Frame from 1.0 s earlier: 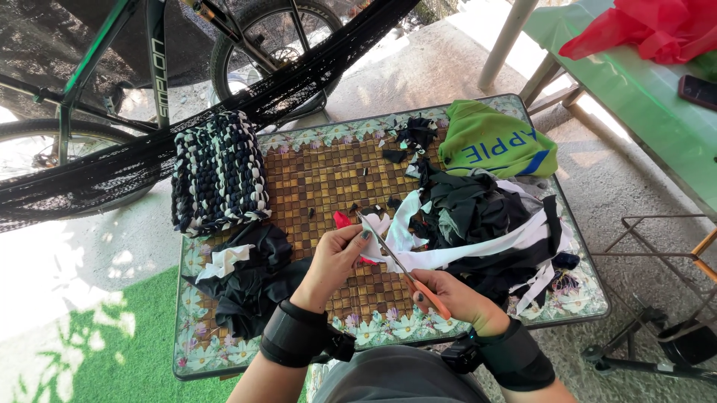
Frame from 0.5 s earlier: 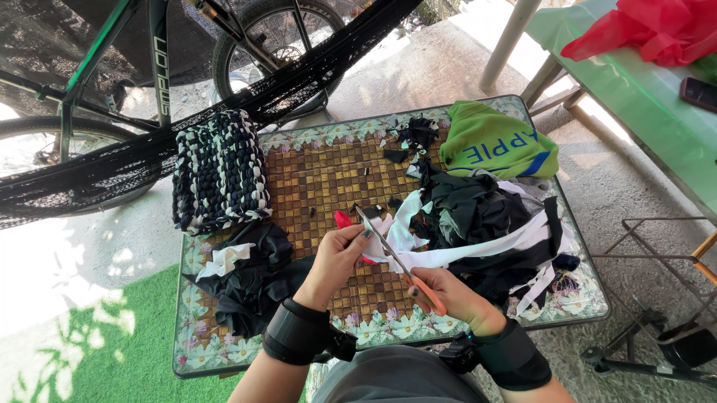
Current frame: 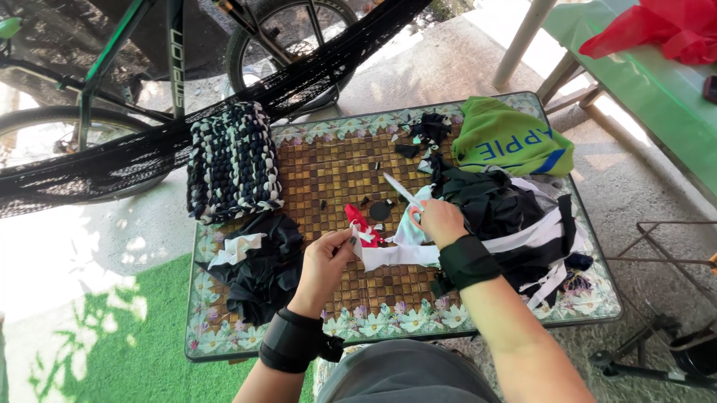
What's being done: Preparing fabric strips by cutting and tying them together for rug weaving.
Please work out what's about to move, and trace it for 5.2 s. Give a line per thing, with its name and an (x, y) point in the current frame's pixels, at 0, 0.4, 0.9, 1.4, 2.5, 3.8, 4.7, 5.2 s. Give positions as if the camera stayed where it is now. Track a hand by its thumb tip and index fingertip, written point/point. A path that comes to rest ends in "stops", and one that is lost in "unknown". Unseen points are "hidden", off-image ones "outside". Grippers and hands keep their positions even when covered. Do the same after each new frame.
left hand: (351, 243)/(354, 232) (357, 242)/(363, 223) (352, 239)/(349, 205) (360, 251)/(368, 238) (370, 249)/(366, 244) (370, 265)/(369, 260) (356, 255)/(359, 255) (375, 282)/(379, 271)
right hand: (418, 212)/(425, 213) (361, 244)/(352, 234) (369, 250)/(364, 245) (386, 238)/(385, 221) (380, 246)/(381, 241) (387, 249)/(387, 255) (378, 292)/(371, 285) (379, 272)/(375, 266)

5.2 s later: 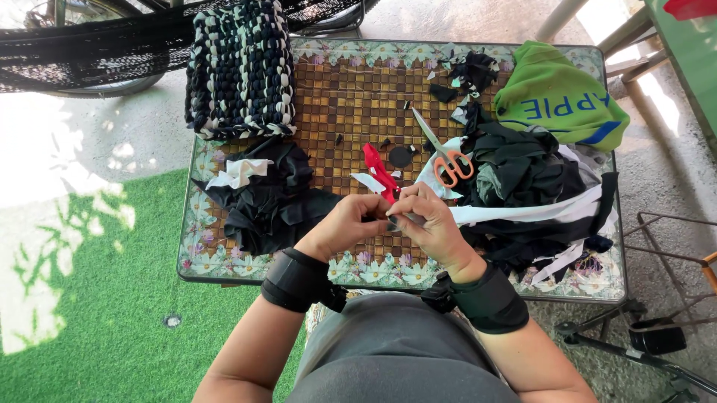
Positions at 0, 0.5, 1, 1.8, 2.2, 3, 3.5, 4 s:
long white fabric strip: (506, 214) (503, 213) (528, 203) (515, 205) (506, 210) (504, 209) (496, 211) (496, 210)
black fabric strip: (319, 205) (318, 202) (349, 195) (337, 194) (334, 203) (339, 201) (352, 210) (362, 185)
left hand: (390, 230)/(395, 219) (384, 217)/(386, 209) (377, 227)/(380, 220) (364, 222)/(360, 218) (358, 235)/(357, 230) (363, 235)/(362, 231) (365, 181)/(367, 174) (374, 135)/(371, 132)
right hand: (397, 220)/(394, 213) (393, 213)/(394, 210) (389, 226)/(392, 219) (374, 228)/(373, 223) (370, 235)/(371, 230) (371, 241)/(374, 233) (379, 180)/(377, 173) (387, 144)/(387, 137)

